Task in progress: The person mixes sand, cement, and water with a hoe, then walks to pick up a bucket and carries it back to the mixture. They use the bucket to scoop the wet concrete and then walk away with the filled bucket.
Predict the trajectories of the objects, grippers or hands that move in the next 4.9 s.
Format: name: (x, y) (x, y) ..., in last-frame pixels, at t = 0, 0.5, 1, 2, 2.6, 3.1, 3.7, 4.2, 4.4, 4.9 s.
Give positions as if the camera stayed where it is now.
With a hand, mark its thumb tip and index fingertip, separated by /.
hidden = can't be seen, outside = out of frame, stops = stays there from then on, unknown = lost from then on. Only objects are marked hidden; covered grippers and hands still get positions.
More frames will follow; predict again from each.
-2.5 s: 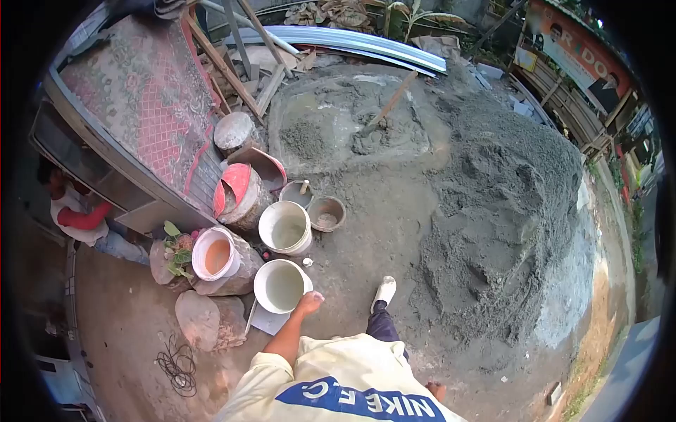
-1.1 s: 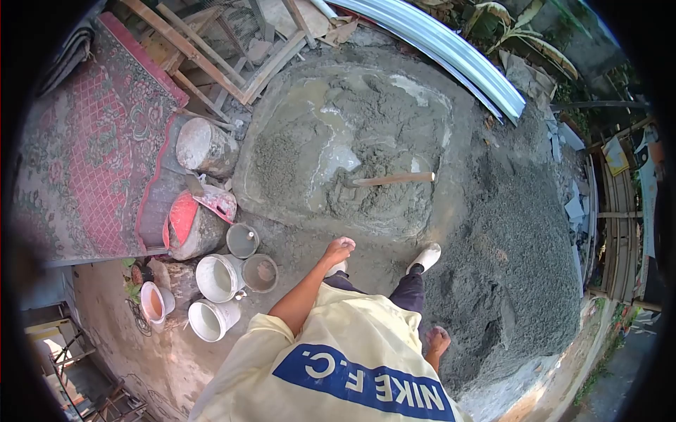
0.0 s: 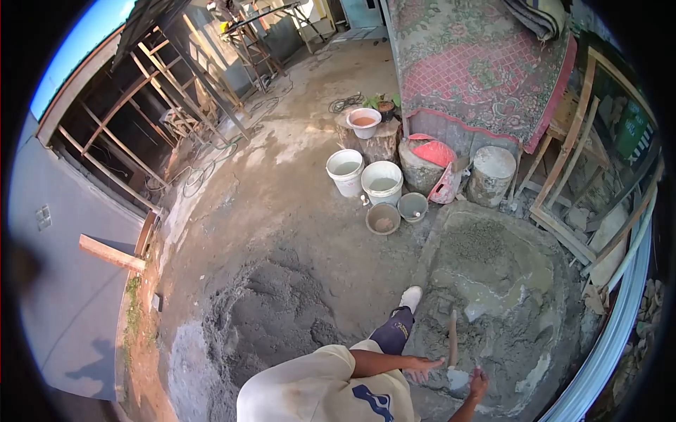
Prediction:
hoe with wooden handle: (453, 338) (451, 335) (448, 338) (467, 291) (504, 283) (478, 294) (490, 292) (468, 281) (465, 300) (485, 238)
left hand: (443, 360)/(433, 368) (454, 368)/(450, 379) (416, 398)/(409, 398) (438, 340)/(435, 342) (447, 338)/(445, 336) (441, 327)/(436, 329) (435, 342)/(431, 342) (439, 323)/(434, 328) (431, 347)/(427, 348) (456, 296)/(453, 299)
right hand: (479, 369)/(476, 370) (440, 355)/(450, 354) (427, 359)/(428, 361) (450, 303)/(451, 305) (475, 293)/(477, 295) (461, 301)/(460, 302) (461, 304)/(463, 305) (453, 291)/(452, 293) (445, 314)/(445, 315) (466, 251)/(467, 252)

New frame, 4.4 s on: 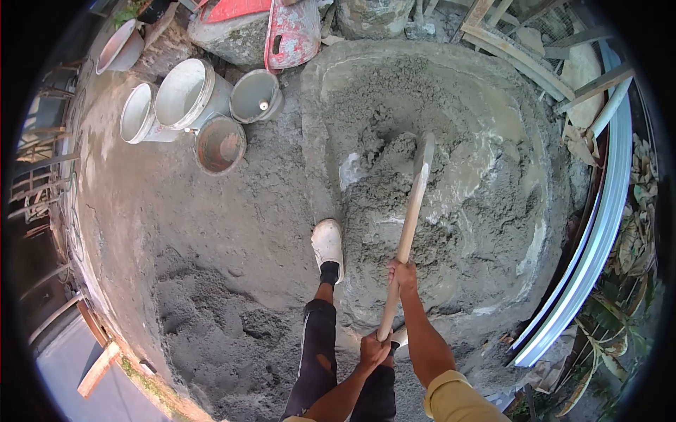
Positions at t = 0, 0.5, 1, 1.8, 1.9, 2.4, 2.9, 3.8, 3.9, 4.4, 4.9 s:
hoe with wooden handle: (413, 211) (408, 96) (377, 171) (354, 111) (353, 130) (375, 169) (425, 133) (370, 155) (372, 163) (440, 73) (413, 139)
left hand: (391, 332)/(387, 330) (399, 255)/(396, 260) (394, 294)/(391, 297) (379, 227)/(379, 233) (379, 246)/(376, 252) (405, 298)/(404, 300) (401, 290)/(397, 285) (395, 273)/(393, 279) (387, 289)/(385, 294) (415, 220)/(409, 224) (403, 251)/(400, 252)
right hand: (391, 261)/(392, 265) (384, 155)/(389, 156) (371, 217)/(373, 219) (351, 147)/(353, 150) (349, 168)/(352, 172) (374, 219)/(377, 220) (398, 199)/(402, 202) (367, 198)/(370, 201) (367, 213)/(369, 215) (414, 115)/(419, 116) (399, 175)/(398, 178)

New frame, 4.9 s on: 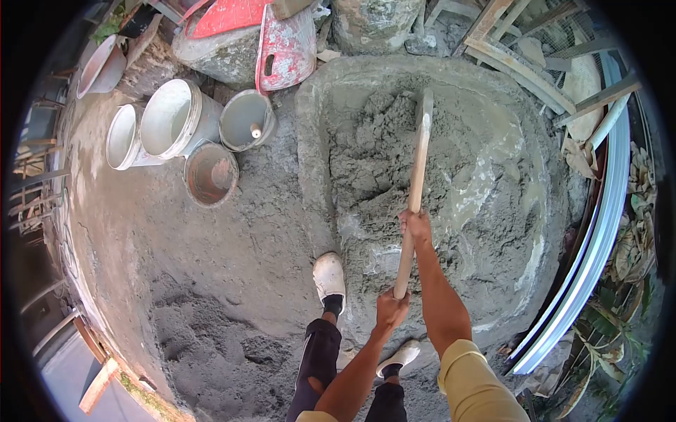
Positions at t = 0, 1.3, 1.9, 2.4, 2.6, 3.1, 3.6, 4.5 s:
hoe with wooden handle: (418, 174) (512, 216) (476, 208) (491, 217) (504, 183) (456, 223) (507, 230) (412, 223)
left hand: (407, 292)/(404, 292) (452, 295)/(443, 287) (403, 241)/(387, 219) (392, 342)/(379, 339) (439, 299)/(428, 296) (414, 324)/(407, 323) (425, 291)/(425, 281) (261, 262)/(273, 249)
right hand: (403, 212)/(402, 215) (486, 227)/(485, 230) (446, 193)/(449, 197) (446, 246)/(446, 248) (476, 207)/(475, 208) (429, 253)/(428, 256) (496, 233)/(483, 237) (387, 211)/(374, 221)

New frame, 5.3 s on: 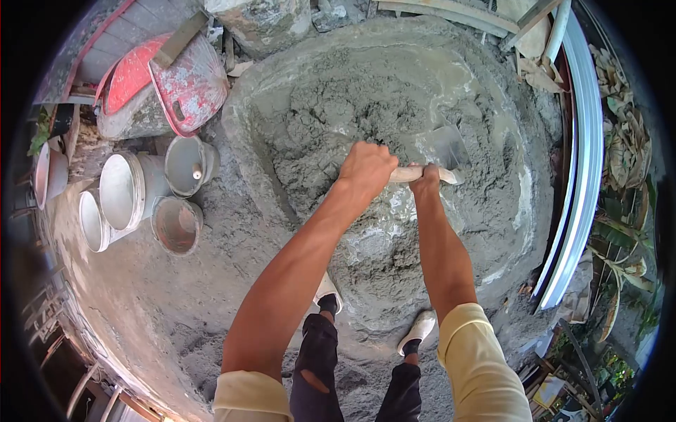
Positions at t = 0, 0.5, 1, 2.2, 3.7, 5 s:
hoe with wooden handle: (417, 174) (297, 160) (403, 231) (373, 230) (378, 190) (406, 242)
left hand: (372, 171)/(379, 168) (119, 191)/(129, 169) (352, 375)/(344, 368) (419, 336)/(416, 338) (419, 334)/(416, 337) (412, 360)/(405, 359)
right hand: (430, 162)/(423, 162) (284, 141)/(272, 146) (369, 285)/(373, 282) (378, 271)/(381, 270) (378, 267)/(382, 261) (396, 294)/(397, 295)

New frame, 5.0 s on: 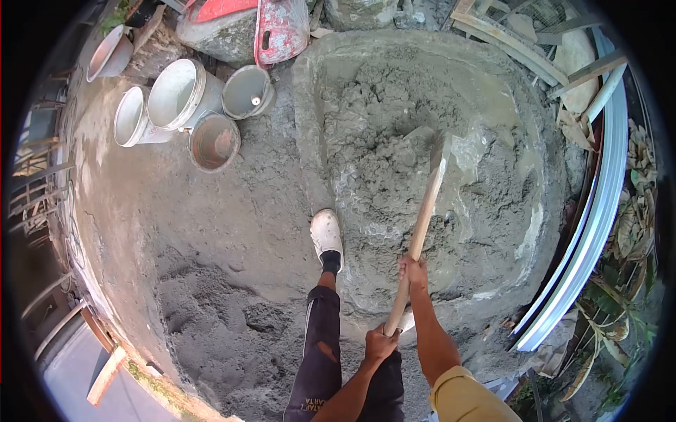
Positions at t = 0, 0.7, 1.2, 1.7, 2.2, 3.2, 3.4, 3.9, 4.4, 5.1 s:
hoe with wooden handle: (426, 214) (398, 164) (429, 212) (401, 176) (434, 229) (367, 137) (389, 183) (461, 197) (471, 165) (396, 212)
left hand: (399, 331)/(392, 329) (390, 274)/(384, 276) (403, 350)/(398, 347) (398, 292)/(392, 296) (412, 365)/(409, 362) (405, 245)/(404, 258) (413, 306)/(411, 310) (424, 327)/(420, 325) (425, 197)/(422, 193) (281, 293)/(277, 283)
right hand: (403, 260)/(404, 261) (385, 199)/(385, 200) (398, 285)/(404, 285) (389, 215)/(389, 218) (407, 304)/(411, 306) (365, 169)/(368, 172) (384, 230)/(386, 233) (437, 243)/(440, 243) (464, 166)/(459, 172) (357, 224)/(357, 227)

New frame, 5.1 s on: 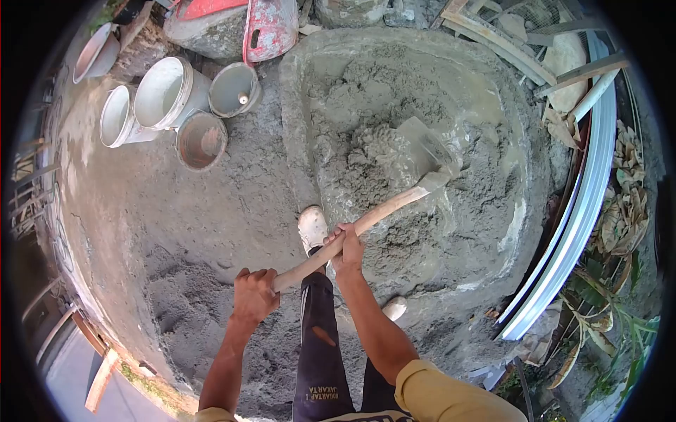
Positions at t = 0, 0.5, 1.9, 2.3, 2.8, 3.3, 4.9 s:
hoe with wooden handle: (382, 211) (443, 163) (420, 157) (404, 189) (402, 212) (402, 212) hidden
left hand: (275, 292)/(272, 283) (407, 284)/(397, 284) (437, 289)/(431, 294) (433, 286)/(427, 291) (348, 350)/(345, 336) (319, 407)/(317, 407) (138, 317)/(141, 314)
right hand: (345, 224)/(345, 226) (422, 193)/(425, 191) (413, 199)/(417, 199) (399, 213)/(402, 215) (471, 312)/(467, 305) (436, 347)/(437, 345) (93, 151)/(98, 147)

